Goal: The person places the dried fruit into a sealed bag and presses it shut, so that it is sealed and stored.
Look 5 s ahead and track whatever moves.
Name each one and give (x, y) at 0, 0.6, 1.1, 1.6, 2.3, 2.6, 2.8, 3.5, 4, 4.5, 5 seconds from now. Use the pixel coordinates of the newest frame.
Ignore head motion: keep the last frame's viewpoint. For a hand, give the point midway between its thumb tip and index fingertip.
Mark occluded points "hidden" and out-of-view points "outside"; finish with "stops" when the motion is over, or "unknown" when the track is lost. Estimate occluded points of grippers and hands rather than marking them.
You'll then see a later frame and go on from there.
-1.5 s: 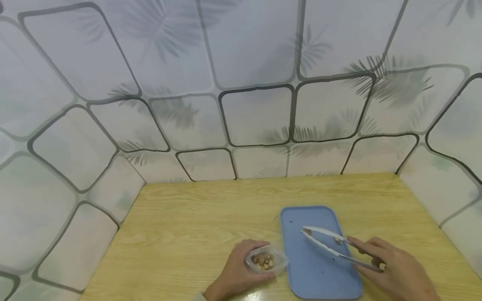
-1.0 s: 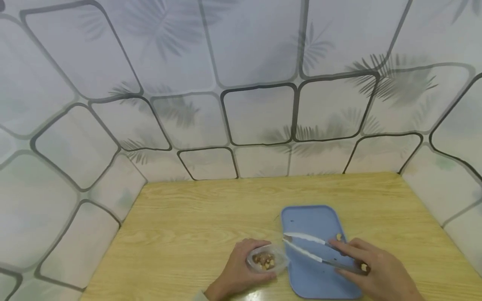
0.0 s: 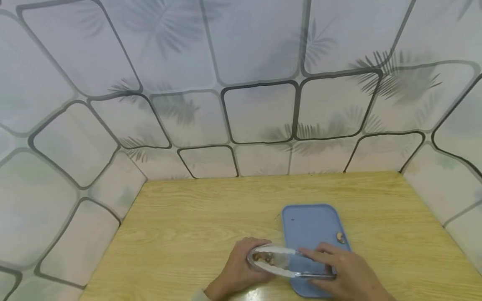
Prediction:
white and metal tongs: (296, 263) (321, 245) (347, 243) (360, 249) (367, 258) (358, 259) (357, 253) (364, 260) stops
tan dried fruit piece: (340, 237) (340, 237) (340, 237) (340, 237) (340, 237) (336, 240) (329, 239) (328, 237) (331, 237) (329, 236) (328, 232)
right hand: (304, 265) (327, 251) (351, 250) (366, 255) (370, 264) (361, 262) (362, 257) (369, 265) (367, 259) (372, 266) (371, 265)

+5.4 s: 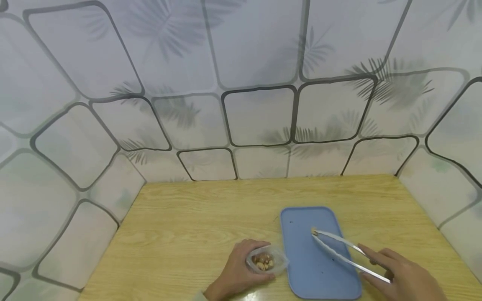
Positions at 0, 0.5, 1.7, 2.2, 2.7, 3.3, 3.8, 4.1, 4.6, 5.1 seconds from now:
white and metal tongs: (355, 256) (326, 260) (330, 252) (361, 235) (377, 233) (377, 235) (379, 240) stops
clear zip bag of dried fruit: (267, 262) (266, 262) (267, 262) (266, 261) (266, 261) (267, 261) (265, 260) (264, 254) (269, 243) (270, 244)
tan dried fruit piece: (314, 231) (285, 243) hidden hidden hidden hidden hidden hidden hidden hidden
left hand: (273, 259) (272, 259) (273, 260) (272, 260) (272, 259) (273, 259) (271, 258) (270, 250) (276, 240) (277, 241)
right hand: (358, 260) (333, 265) (337, 255) (367, 237) (377, 242) (388, 232) (351, 228) (330, 235) (299, 238) (294, 240)

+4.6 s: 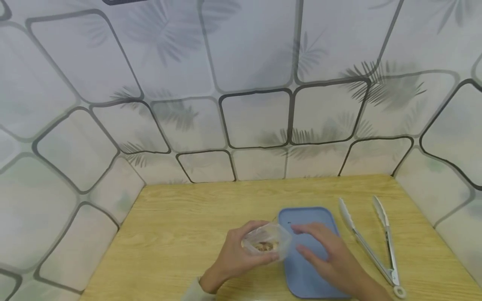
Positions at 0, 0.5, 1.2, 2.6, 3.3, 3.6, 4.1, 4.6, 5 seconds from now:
clear zip bag of dried fruit: (266, 242) (267, 244) (274, 232) (274, 231) (276, 231) (275, 226) (277, 222) (278, 230) (283, 235)
left hand: (273, 240) (274, 241) (260, 241) (257, 250) (257, 261) (258, 255) (255, 240) (258, 251) (260, 256)
right hand: (296, 237) (290, 240) (297, 220) (296, 222) (302, 209) (303, 207) (305, 207) (307, 211) (310, 208)

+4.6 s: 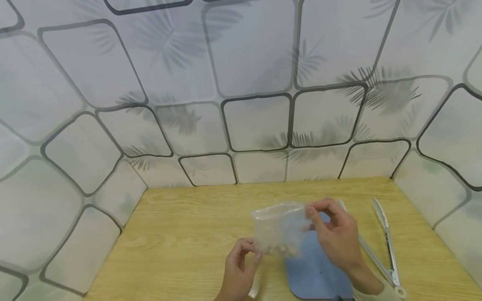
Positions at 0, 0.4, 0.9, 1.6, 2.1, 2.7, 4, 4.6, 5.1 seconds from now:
clear zip bag of dried fruit: (279, 231) (284, 235) (290, 238) (285, 244) (286, 254) (286, 250) (281, 253) (280, 258) (283, 254)
left hand: (260, 252) (262, 257) (268, 265) (265, 236) (263, 239) (264, 239) (257, 231) (255, 229) (260, 235)
right hand: (307, 211) (311, 208) (314, 206) (307, 220) (308, 228) (299, 255) (295, 253) (295, 231) (298, 233)

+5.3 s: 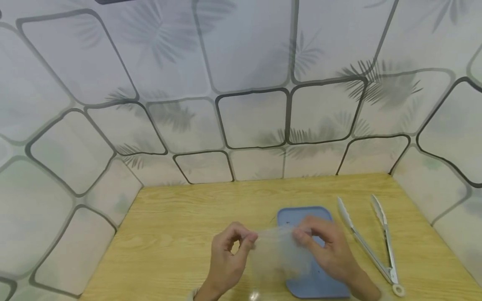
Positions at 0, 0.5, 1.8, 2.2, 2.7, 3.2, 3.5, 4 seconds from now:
clear zip bag of dried fruit: (279, 255) (277, 259) (275, 268) (275, 271) (273, 279) (271, 284) (272, 289) (261, 277)
left hand: (254, 237) (261, 241) (270, 249) (273, 253) (265, 263) (249, 273) (243, 282) (234, 259)
right hand: (295, 236) (289, 237) (277, 251) (275, 255) (279, 262) (292, 270) (299, 277) (286, 253)

